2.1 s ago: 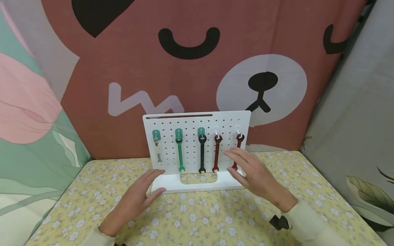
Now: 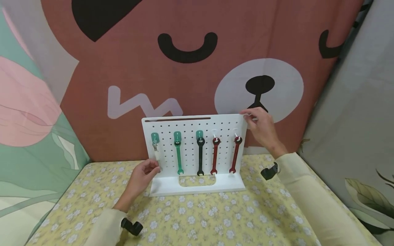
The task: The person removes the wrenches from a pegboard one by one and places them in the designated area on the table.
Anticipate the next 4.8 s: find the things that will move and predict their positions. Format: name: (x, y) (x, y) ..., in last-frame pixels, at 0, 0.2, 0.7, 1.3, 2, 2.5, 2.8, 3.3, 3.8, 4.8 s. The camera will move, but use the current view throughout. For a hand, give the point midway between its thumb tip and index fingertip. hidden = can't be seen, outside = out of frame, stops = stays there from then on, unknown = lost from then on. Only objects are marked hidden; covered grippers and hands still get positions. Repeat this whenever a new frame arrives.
small silver wrench: (157, 155) (157, 155) (157, 159) (155, 160) (148, 160) (141, 166) (138, 171) (141, 181) (142, 185) (143, 185)
left hand: (161, 167) (162, 169) (161, 167) (158, 169) (150, 167) (144, 175) (139, 178) (140, 186) (140, 191) (142, 192)

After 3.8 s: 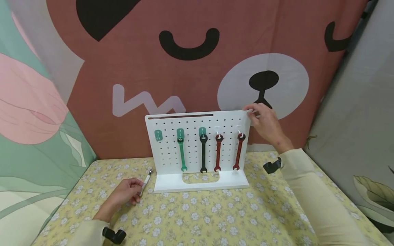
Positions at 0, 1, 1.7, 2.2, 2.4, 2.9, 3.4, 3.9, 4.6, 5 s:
left hand: (145, 187) (147, 188) (151, 186) (167, 170) (172, 166) (181, 159) (185, 159) (188, 159) stops

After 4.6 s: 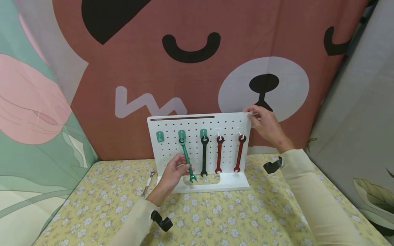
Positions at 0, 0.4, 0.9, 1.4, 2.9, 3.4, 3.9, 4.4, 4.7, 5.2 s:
green wrench: (187, 161) (186, 160) (183, 163) (178, 163) (156, 176) (145, 185) (136, 186) stops
left hand: (191, 162) (188, 162) (186, 163) (181, 164) (158, 176) (148, 183) (139, 186) (136, 184) stops

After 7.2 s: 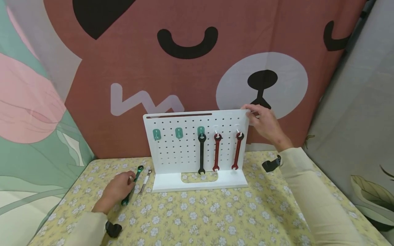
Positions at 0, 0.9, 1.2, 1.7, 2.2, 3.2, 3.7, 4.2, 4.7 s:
black wrench: (201, 154) (201, 154) (201, 154) (201, 154) (203, 156) (202, 161) (201, 162) stops
left hand: (137, 181) (186, 169) (195, 164) (204, 158) (207, 160) (206, 164) stops

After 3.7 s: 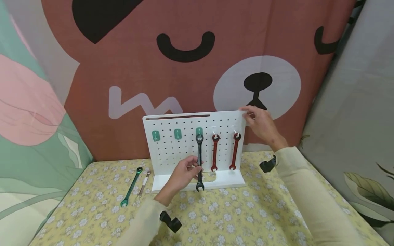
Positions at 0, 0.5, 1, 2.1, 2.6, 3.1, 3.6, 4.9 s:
black wrench: (199, 162) (200, 163) (201, 164) (194, 163) (167, 169) (138, 181) (124, 185) (121, 187)
left hand: (204, 166) (205, 166) (206, 165) (198, 163) (171, 168) (141, 178) (127, 182) (124, 184)

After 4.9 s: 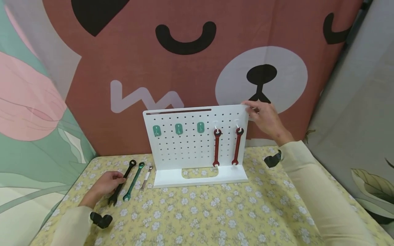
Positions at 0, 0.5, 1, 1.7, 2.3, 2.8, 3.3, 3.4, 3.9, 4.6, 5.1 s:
left hand: (126, 179) (125, 182) (123, 182) (124, 180) (145, 174) (179, 170) (204, 161) (206, 160) (216, 153) (221, 153) (220, 156)

